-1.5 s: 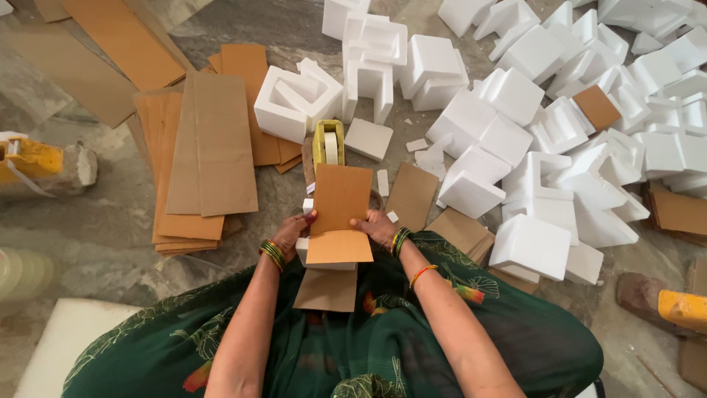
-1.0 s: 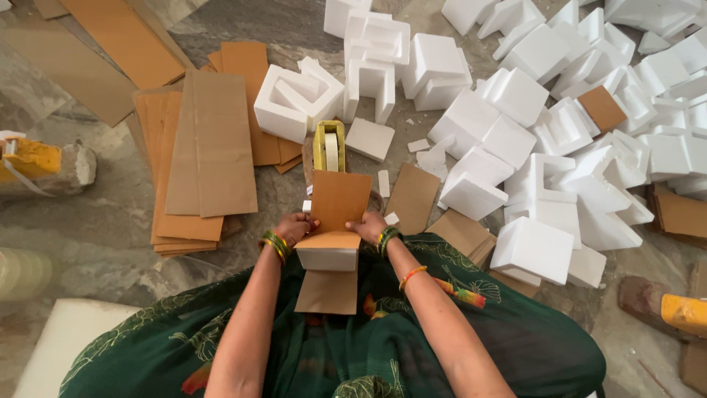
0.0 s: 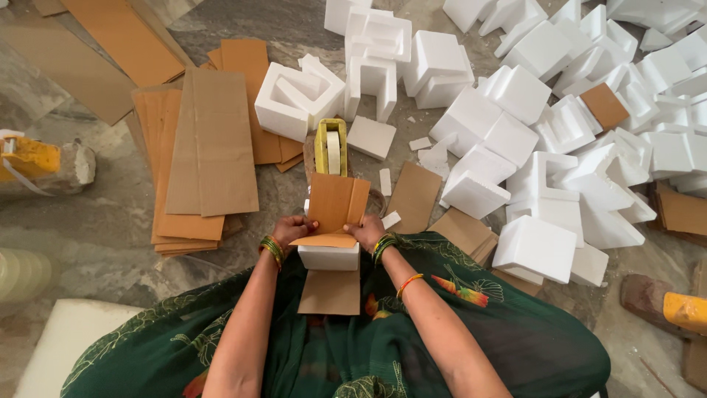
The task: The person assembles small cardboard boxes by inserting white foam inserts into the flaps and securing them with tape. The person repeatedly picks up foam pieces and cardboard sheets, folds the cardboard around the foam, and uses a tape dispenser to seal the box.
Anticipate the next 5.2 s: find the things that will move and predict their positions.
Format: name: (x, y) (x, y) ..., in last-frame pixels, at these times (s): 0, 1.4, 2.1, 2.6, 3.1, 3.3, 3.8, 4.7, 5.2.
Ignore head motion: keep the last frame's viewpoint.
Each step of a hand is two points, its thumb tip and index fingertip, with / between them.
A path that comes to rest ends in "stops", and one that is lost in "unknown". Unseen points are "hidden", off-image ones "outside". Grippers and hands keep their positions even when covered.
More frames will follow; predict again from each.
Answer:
orange cardboard liner sheet: (335, 214) (339, 231) (361, 258) (376, 309) (369, 246) (370, 255) (355, 271) (363, 227) (349, 245)
white U-shaped foam insert: (329, 254) (338, 252) (366, 261) (381, 276) (378, 258) (376, 267) (364, 271) (377, 253) (356, 264)
tan and orange cardboard wrapper sheet: (330, 292) (336, 299) (340, 314) (377, 244) (360, 344) (367, 352) (354, 352) (346, 340) (348, 338)
left hand: (315, 225)/(315, 227) (315, 241)/(312, 236) (330, 240)/(314, 192) (354, 255)/(352, 205) (344, 255)/(297, 177) (366, 278)/(324, 182) (352, 267)/(325, 201) (341, 230)/(343, 212) (332, 249)/(331, 242)
right hand: (345, 227)/(347, 225) (363, 241)/(366, 239) (371, 235)/(376, 215) (393, 247)/(401, 219) (378, 240)/(379, 224) (368, 248)/(368, 225) (367, 245)/(366, 232) (372, 236)/(374, 223) (357, 246)/(366, 221)

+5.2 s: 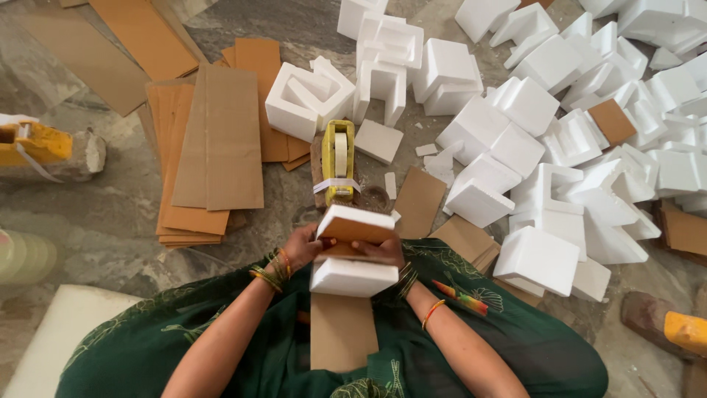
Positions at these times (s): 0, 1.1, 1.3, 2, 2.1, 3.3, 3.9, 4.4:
orange cardboard liner sheet: (349, 240) (338, 252) (336, 252) (335, 249) (335, 249) (344, 256) stops
white U-shaped foam insert: (355, 259) (334, 273) (328, 277) (329, 274) (330, 275) stops
tan and orange cardboard wrapper sheet: (342, 329) (333, 325) (328, 330) (329, 325) (331, 326) (333, 332) stops
left hand: (332, 243)/(332, 236) (338, 239)/(342, 221) (331, 236)/(338, 225) (329, 234)/(338, 222) (331, 234)/(339, 222) (337, 247)/(337, 226) (340, 248)/(333, 225) (340, 246)/(332, 219)
right hand: (357, 240)/(367, 217) (341, 243)/(345, 227) (355, 231)/(350, 210) (353, 252)/(353, 246) (353, 258)/(354, 254) (362, 262)/(361, 254) (373, 221)/(372, 201) (349, 251)/(349, 232)

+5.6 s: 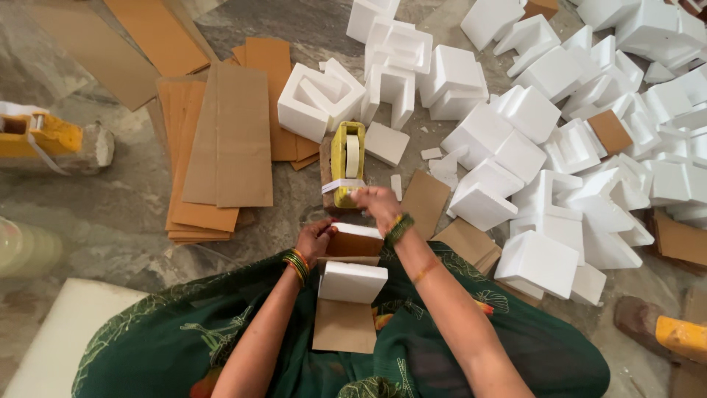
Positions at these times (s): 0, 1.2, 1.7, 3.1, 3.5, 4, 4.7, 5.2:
orange cardboard liner sheet: (351, 250) (356, 251) (353, 254) (360, 239) (361, 268) (366, 241) (361, 259) (347, 254)
white U-shaped foam insert: (352, 274) (356, 276) (352, 280) (364, 252) (358, 271) (371, 254) (363, 262) (349, 265)
tan and orange cardboard wrapper sheet: (344, 325) (348, 328) (342, 332) (342, 271) (355, 308) (370, 289) (363, 302) (347, 296)
left hand: (333, 229)/(337, 223) (343, 244)/(336, 225) (342, 249)/(339, 222) (344, 235)/(339, 206) (342, 231)/(343, 200) (345, 237)/(331, 195) (351, 256)/(340, 201) (324, 222)/(331, 205)
right hand: (354, 195)/(355, 199) (342, 212)/(349, 218) (344, 227)/(352, 232) (406, 219)/(395, 221) (362, 254)/(364, 231) (363, 242)/(366, 224) (362, 247)/(370, 229) (352, 252)/(357, 234)

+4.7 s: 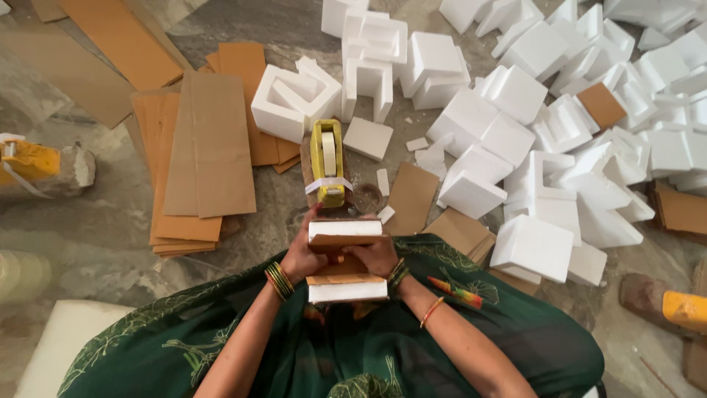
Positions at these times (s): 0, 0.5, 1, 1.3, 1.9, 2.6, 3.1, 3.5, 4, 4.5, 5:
orange cardboard liner sheet: (345, 260) (332, 255) (340, 251) (337, 249) (339, 243) (331, 251) (333, 248) (336, 253) (333, 257) (334, 261) (336, 255)
white U-shaped foam insert: (347, 263) (336, 266) (340, 268) (338, 266) (342, 262) (336, 268) (339, 266) (340, 269) (336, 272) (327, 278) (330, 272)
tan and orange cardboard wrapper sheet: (348, 303) (335, 298) (338, 295) (337, 293) (343, 288) (334, 293) (336, 291) (339, 294) (335, 298) (323, 301) (325, 297)
left hand: (334, 257)/(319, 203) (307, 225)/(314, 208) (325, 234)/(327, 219) (316, 229)/(318, 217) (319, 232)/(326, 220) (321, 235)/(326, 221) (318, 243)/(324, 224) (319, 247)/(322, 227) (320, 249)/(319, 224) (325, 250)/(331, 230) (331, 242)/(334, 229)
right hand: (345, 248)/(351, 229) (337, 253)/(342, 234) (343, 259)/(346, 244) (343, 247)/(353, 221) (351, 232)/(343, 222) (343, 246)/(329, 229) (345, 249)/(339, 223) (333, 240)/(341, 220) (352, 250)/(349, 227) (345, 245)/(342, 232) (348, 238)/(346, 227)

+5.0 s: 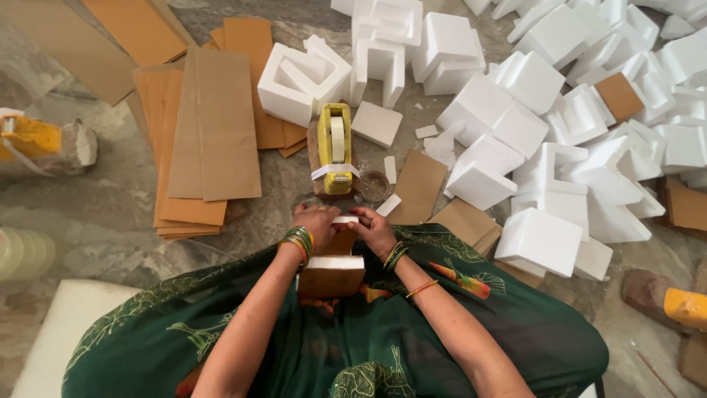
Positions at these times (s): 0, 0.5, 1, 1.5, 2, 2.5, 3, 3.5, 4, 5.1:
white U-shaped foam insert: (334, 259) (336, 262) (336, 261) (340, 260) (340, 261) (341, 263) (341, 263) (332, 255) (345, 262) (353, 263)
tan and orange cardboard wrapper sheet: (329, 283) (332, 285) (333, 285) (335, 282) (334, 284) (335, 285) (333, 285) (330, 279) (345, 286) (352, 286)
left hand: (335, 229)/(338, 215) (331, 233)/(339, 217) (335, 228)/(338, 214) (339, 220)/(340, 216) (342, 234)/(336, 217) (346, 238)/(333, 216) (342, 242)/(341, 217) (328, 223)/(317, 195) (327, 225)/(329, 217) (336, 238)/(329, 222)
right hand: (352, 225)/(351, 214) (344, 251)/(341, 234) (337, 165)/(342, 171) (351, 246)/(350, 245) (346, 246)/(345, 245) (340, 200)/(343, 205) (343, 219)/(337, 226) (340, 246)/(336, 230) (357, 168)/(355, 165) (348, 205)/(354, 215)

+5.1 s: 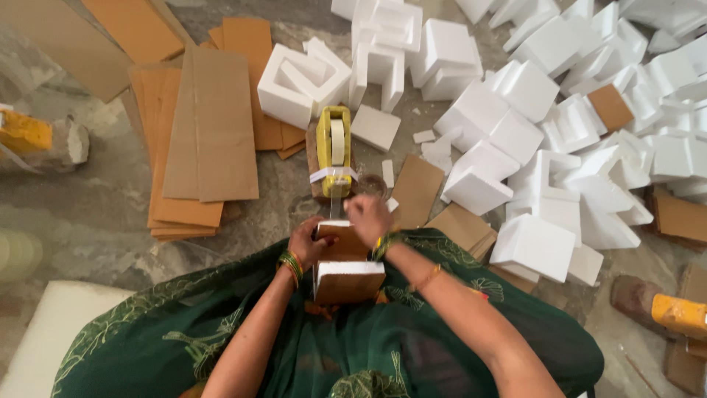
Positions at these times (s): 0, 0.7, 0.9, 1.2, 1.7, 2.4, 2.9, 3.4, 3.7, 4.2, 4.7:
orange cardboard liner sheet: (345, 245) (345, 245) (341, 242) (344, 259) (329, 232) (333, 231) (335, 230) (339, 270) (334, 266) hidden hidden
white U-shaped foam insert: (349, 264) (350, 265) (347, 260) (349, 275) (329, 237) (334, 236) (337, 235) (341, 273) (335, 269) (318, 252) (341, 247)
tan and orange cardboard wrapper sheet: (348, 287) (350, 286) (347, 282) (354, 299) (294, 217) (302, 226) (303, 225) (303, 257) (298, 252) (366, 284) (392, 277)
left hand: (333, 239)/(326, 223) (335, 242)/(332, 219) (332, 248)/(327, 230) (330, 260)/(320, 242) (310, 246)/(282, 224) (325, 237)/(316, 236) (325, 240)/(316, 231) (323, 287)/(294, 265) (316, 282)/(290, 261) (357, 300)/(382, 301) (358, 315)/(394, 325)
right hand: (346, 205)/(352, 215) (337, 214)/(344, 219) (334, 202)/(341, 203) (327, 203)/(333, 207) (333, 160)/(338, 165) (339, 272)/(339, 271) (370, 217)/(370, 214) (353, 208)/(346, 219) (329, 212)/(331, 215) (383, 231)/(375, 231) (392, 273)/(374, 216)

